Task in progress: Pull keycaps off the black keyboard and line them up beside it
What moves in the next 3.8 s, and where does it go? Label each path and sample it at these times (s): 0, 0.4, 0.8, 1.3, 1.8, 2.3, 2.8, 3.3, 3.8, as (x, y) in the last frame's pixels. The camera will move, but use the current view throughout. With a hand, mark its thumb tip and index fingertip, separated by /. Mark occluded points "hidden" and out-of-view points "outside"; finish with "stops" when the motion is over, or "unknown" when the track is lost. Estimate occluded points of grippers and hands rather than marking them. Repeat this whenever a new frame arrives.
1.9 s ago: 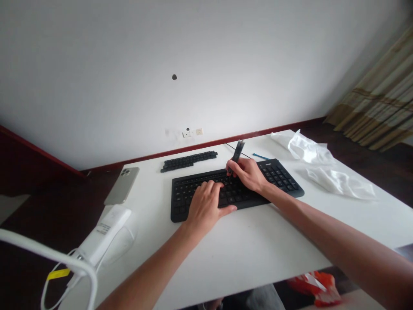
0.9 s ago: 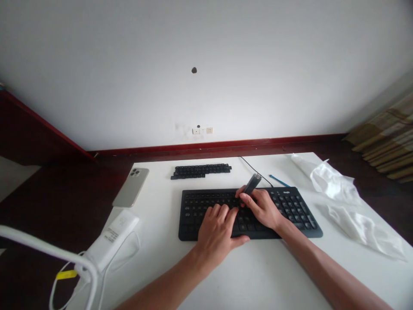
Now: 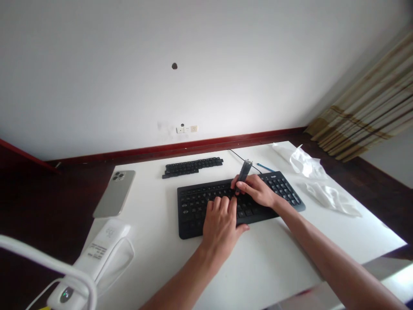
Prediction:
dark gray keycap puller: (244, 173) (246, 180) (246, 183) (253, 186) (262, 185) (263, 175) (260, 175) (262, 173) (258, 180)
left hand: (248, 225)/(236, 199) (244, 225)/(237, 200) (243, 224)/(236, 201) (245, 224)/(238, 202) (244, 225)/(238, 200) (238, 213)/(236, 198) (235, 204)/(234, 199) (229, 202)/(229, 196) (236, 200)/(230, 182)
right hand: (237, 182)/(233, 189) (238, 188)/(234, 194) (238, 193)/(233, 198) (244, 195)/(237, 200) (252, 194)/(241, 189) (248, 182)/(243, 184) (246, 181)/(241, 184) (248, 178)/(243, 182) (245, 187)/(246, 181)

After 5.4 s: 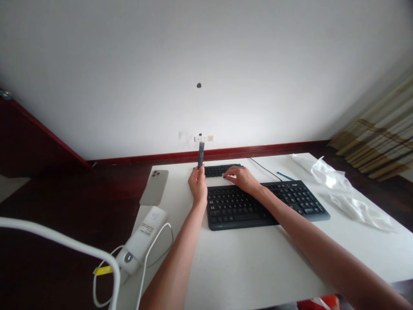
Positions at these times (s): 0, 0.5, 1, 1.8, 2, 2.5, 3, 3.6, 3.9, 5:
dark gray keycap puller: (201, 156) (204, 156) (207, 156) (299, 186) (294, 188) (289, 188) (284, 187) (283, 185) (285, 186) (276, 190)
left hand: (203, 166)/(205, 165) (205, 166)/(207, 166) (209, 167)/(210, 167) (266, 217)/(259, 196) (271, 227)/(261, 201) (268, 227)/(262, 202) (269, 226)/(268, 213) (270, 225)/(264, 201) (272, 224)/(264, 203) (271, 226)/(265, 209)
right hand: (226, 177)/(224, 178) (226, 175)/(223, 175) (226, 173)/(225, 171) (286, 186)/(281, 186) (282, 187)/(279, 187) (276, 189)/(274, 190) (274, 190)/(270, 191) (271, 189)/(268, 191) (272, 189)/(270, 190) (270, 197)/(263, 201)

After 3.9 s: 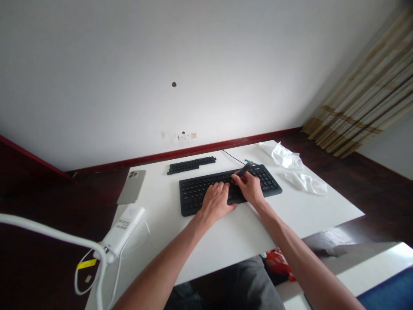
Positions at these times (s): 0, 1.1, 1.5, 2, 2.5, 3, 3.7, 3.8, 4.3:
dark gray keycap puller: (243, 171) (234, 175) (240, 176) (251, 175) (252, 170) (253, 170) (257, 170) (256, 173) (196, 163)
left hand: (236, 204)/(229, 188) (234, 205)/(230, 192) (234, 206)/(230, 190) (235, 205)/(231, 189) (227, 192)/(227, 184) (227, 189)/(227, 187) (217, 182)/(216, 171) (222, 185)/(220, 169) (192, 171)/(190, 164)
right hand: (233, 175)/(234, 176) (228, 181)/(226, 185) (232, 182)/(228, 186) (239, 179)/(233, 178) (239, 174)/(236, 175) (241, 172)/(239, 175) (245, 171)/(241, 171) (241, 173)/(238, 170) (213, 178)/(212, 174)

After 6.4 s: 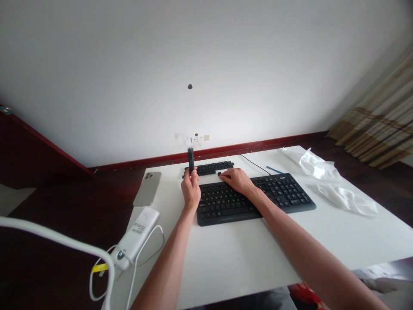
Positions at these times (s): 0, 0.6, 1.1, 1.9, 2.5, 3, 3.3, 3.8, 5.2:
dark gray keycap puller: (191, 161) (191, 161) (193, 160) (192, 160) (193, 160) (220, 168) (263, 163) (266, 169) (252, 184)
left hand: (194, 170)/(197, 169) (194, 170)/(198, 169) (195, 170)/(198, 169) (195, 170)/(198, 169) (195, 170)/(198, 169) (217, 179)/(215, 173) (232, 186)/(230, 181) (244, 190)/(237, 183) (233, 185)/(230, 187)
right hand: (222, 176)/(220, 179) (225, 174)/(223, 177) (223, 174)/(220, 175) (221, 175)/(219, 177) (220, 175)/(218, 177) (221, 170)/(213, 166) (265, 160)/(256, 162) (270, 169)/(260, 167) (255, 191)/(245, 180)

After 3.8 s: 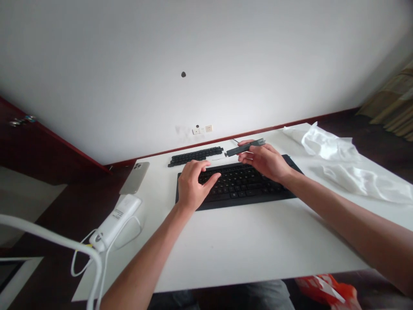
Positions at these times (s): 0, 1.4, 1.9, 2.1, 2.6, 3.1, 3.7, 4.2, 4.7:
dark gray keycap puller: (244, 148) (229, 167) (229, 163) (230, 166) (229, 168) (230, 168) (230, 169) (231, 165) (232, 164)
left hand: (218, 173)/(210, 166) (203, 167)/(198, 170) (206, 169)/(200, 171) (206, 169)/(202, 168) (205, 168)/(202, 169) (206, 168)/(203, 169) (207, 169)/(202, 173) (209, 170)/(205, 169) (210, 170)/(205, 174)
right hand: (247, 147)/(239, 146) (230, 174)/(223, 163) (230, 172)/(223, 160) (232, 170)/(224, 162) (232, 175)/(224, 167) (232, 173)/(224, 167) (233, 175)/(224, 168) (232, 167)/(226, 163) (232, 167)/(229, 163)

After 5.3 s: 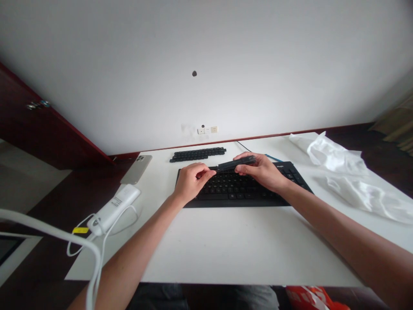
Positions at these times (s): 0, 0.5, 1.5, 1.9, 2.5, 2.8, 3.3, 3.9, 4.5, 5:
dark gray keycap puller: (236, 164) (235, 165) (237, 160) (238, 159) (237, 159) (254, 151) (256, 152) (253, 156) (250, 156) (247, 157)
left hand: (215, 172)/(209, 178) (214, 170)/(212, 180) (215, 171)/(214, 176) (216, 173)/(214, 179) (217, 172)/(216, 170) (223, 180)/(222, 167) (247, 210)/(238, 184) (249, 208)/(240, 184) (249, 208)/(241, 183) (249, 207)/(237, 183)
right hand: (236, 168)/(234, 162) (235, 170)/(234, 164) (237, 163)/(235, 159) (238, 160)/(239, 163) (238, 160)/(236, 159) (255, 142)/(252, 151) (253, 144)/(256, 152) (249, 148)/(251, 155) (246, 151)/(247, 157) (240, 160)/(242, 164)

